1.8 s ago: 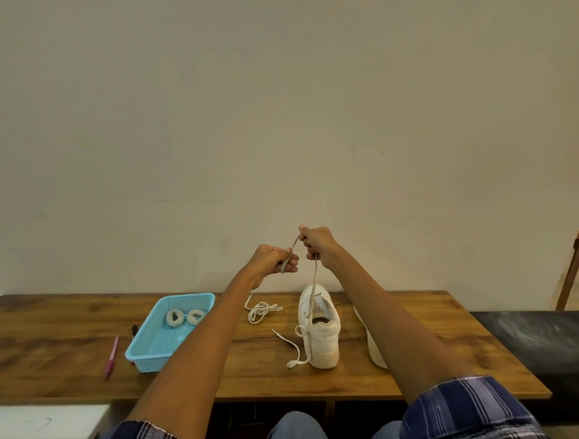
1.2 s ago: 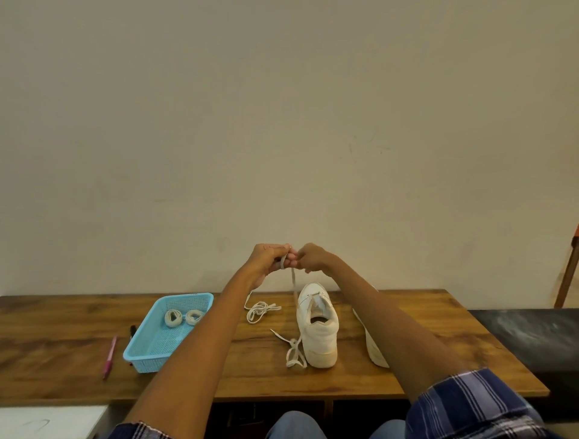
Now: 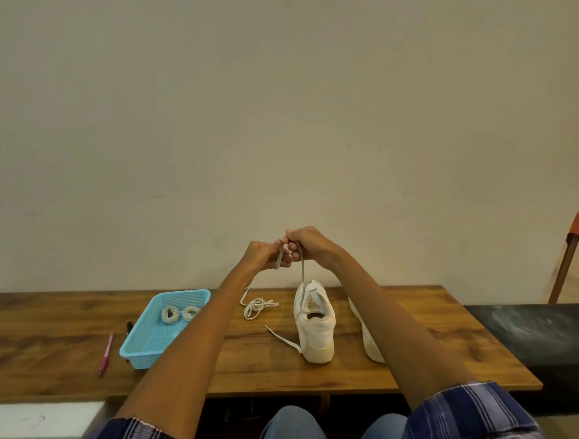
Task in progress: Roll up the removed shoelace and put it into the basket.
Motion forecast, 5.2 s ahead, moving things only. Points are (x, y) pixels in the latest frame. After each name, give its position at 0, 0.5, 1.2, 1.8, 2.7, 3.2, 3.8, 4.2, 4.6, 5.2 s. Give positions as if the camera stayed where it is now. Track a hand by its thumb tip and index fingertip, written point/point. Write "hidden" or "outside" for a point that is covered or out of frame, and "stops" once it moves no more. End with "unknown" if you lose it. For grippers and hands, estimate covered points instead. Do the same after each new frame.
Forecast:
white shoelace: (301, 262) (299, 259) (273, 255) (281, 274) (300, 266) (286, 234) (271, 247) (261, 243) (271, 247) (256, 244)
left hand: (282, 243)/(288, 254) (281, 243)/(287, 252) (262, 202)/(271, 209) (265, 214)/(275, 221) (278, 244)/(287, 253) (264, 216)/(274, 221) (266, 220)/(274, 223) (256, 227)/(267, 231) (265, 226)/(278, 231) (249, 224)/(260, 228)
right hand: (288, 233)/(285, 243) (290, 223)/(285, 233) (285, 297)/(278, 306) (267, 248)/(260, 259) (286, 220)/(283, 234) (290, 230)/(288, 247) (269, 241)/(259, 222) (273, 248)/(268, 252) (280, 264)/(267, 269) (269, 257)/(266, 270)

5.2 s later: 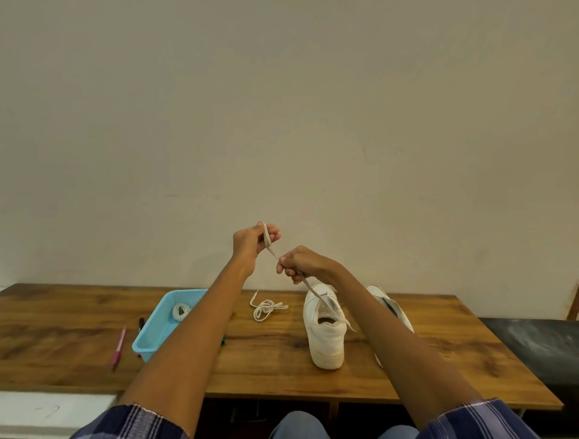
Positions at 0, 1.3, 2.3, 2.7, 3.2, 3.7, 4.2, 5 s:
white shoelace: (270, 246) (280, 261) (286, 262) (290, 260) (289, 253) (284, 255) (300, 273) (292, 265)
left hand: (263, 225)/(274, 230) (281, 243)/(292, 248) (288, 250)/(297, 260) (296, 247)/(302, 256) (290, 233)/(299, 240) (285, 238)/(292, 246) (303, 263)/(308, 273) (290, 254)/(302, 259)
right hand: (282, 259)/(279, 273) (291, 269)/(275, 251) (294, 234)/(292, 245) (307, 242)/(305, 243) (294, 263)/(284, 270) (291, 239)/(290, 255) (305, 230)/(300, 244) (295, 258)/(285, 268)

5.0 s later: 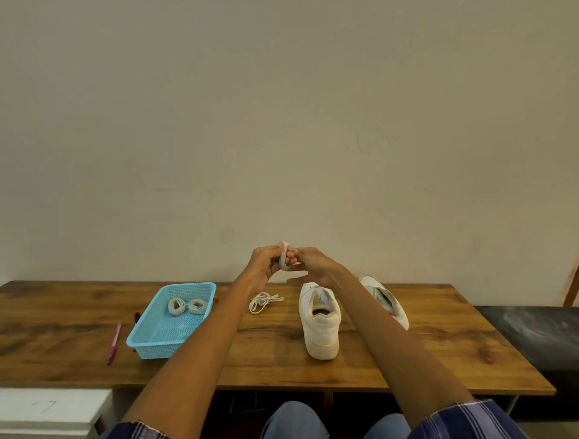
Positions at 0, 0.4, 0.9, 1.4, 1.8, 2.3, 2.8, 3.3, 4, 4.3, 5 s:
white shoelace: (284, 257) (274, 252) (264, 259) (251, 262) (236, 268) (228, 280) (187, 300) (159, 334) (155, 337) stops
left hand: (282, 246)/(294, 251) (273, 241)/(284, 246) (263, 250)/(274, 254) (251, 256)/(262, 257) (235, 262)/(245, 262) (220, 282)/(229, 287) (181, 302)/(184, 306) (142, 314)/(145, 305) (143, 317)/(146, 304) (172, 300)/(182, 293) (242, 288)/(244, 281)
right hand: (287, 250)/(278, 260) (279, 266)/(269, 265) (265, 274)/(260, 267) (255, 276)/(250, 268) (243, 282)/(236, 275) (236, 287)/(235, 287) (197, 304)/(195, 305) (170, 335)/(173, 342) (162, 325)/(173, 333) (212, 280)/(209, 285) (261, 290)/(261, 290)

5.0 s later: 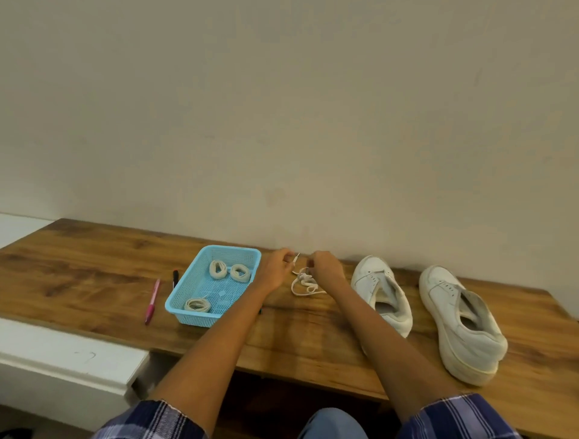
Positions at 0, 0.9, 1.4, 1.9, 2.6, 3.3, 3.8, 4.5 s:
white shoelace: (306, 281) (348, 276) (380, 281) (375, 288) (369, 278) (388, 278) (366, 276) (369, 275)
left hand: (290, 263)/(292, 255) (364, 193)/(362, 192) (383, 183)/(386, 205) (392, 179)/(398, 176) (362, 213)/(371, 206) (377, 215)/(386, 216) (375, 180)/(392, 187) (356, 184)/(361, 190)
right hand: (311, 267)/(310, 267) (384, 203)/(370, 187) (392, 196)/(378, 188) (376, 209)/(366, 203) (385, 164)/(381, 184) (391, 174)/(388, 192) (373, 218)/(361, 206) (363, 200)/(358, 228)

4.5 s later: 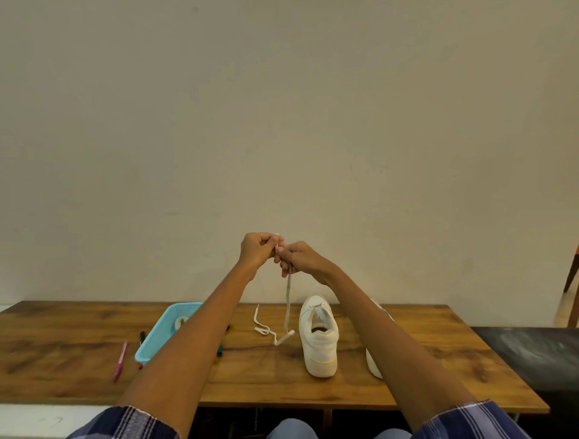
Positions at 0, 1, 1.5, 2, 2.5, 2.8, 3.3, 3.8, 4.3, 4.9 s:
white shoelace: (289, 294) (300, 288) (279, 294) (286, 307) (289, 306) (300, 288) (305, 276) (303, 282) (271, 263) (286, 277)
left hand: (276, 237)/(281, 240) (289, 245)/(298, 254) (270, 231)/(280, 236) (264, 234)/(271, 238) (270, 234)/(277, 237) (278, 251)/(283, 258) (280, 252)/(286, 257) (278, 242)/(287, 249) (267, 223)/(276, 226) (261, 232)/(269, 235)
right hand: (279, 246)/(277, 263) (291, 245)/(289, 257) (273, 256)/(266, 259) (277, 265)/(269, 274) (282, 257)/(275, 266) (289, 238)/(287, 248) (292, 230)/(288, 242) (283, 242)/(286, 258) (279, 257)/(277, 249) (273, 248)/(269, 258)

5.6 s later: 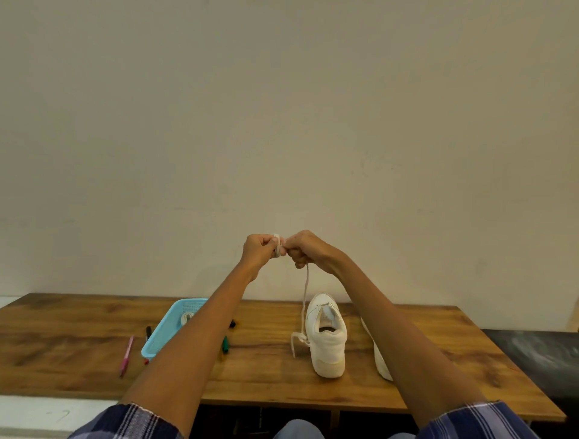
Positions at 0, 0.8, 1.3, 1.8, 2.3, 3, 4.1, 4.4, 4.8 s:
white shoelace: (307, 274) (289, 255) (278, 227) (278, 239) (280, 250) (290, 253) (280, 257) (286, 264) (287, 271)
left hand: (275, 241)/(284, 247) (290, 240)/(299, 250) (275, 205)/(283, 212) (277, 217)/(285, 225) (279, 241)/(285, 251) (291, 236)/(300, 243) (277, 244)/(282, 257) (289, 250)/(296, 259) (298, 258)/(301, 268)
right hand: (286, 247)/(287, 257) (295, 239)/(302, 252) (309, 286)/(309, 300) (274, 250)/(269, 255) (285, 240)/(284, 253) (298, 252)/(288, 258) (286, 252)/(286, 261) (297, 245)/(296, 256) (297, 248)/(299, 263)

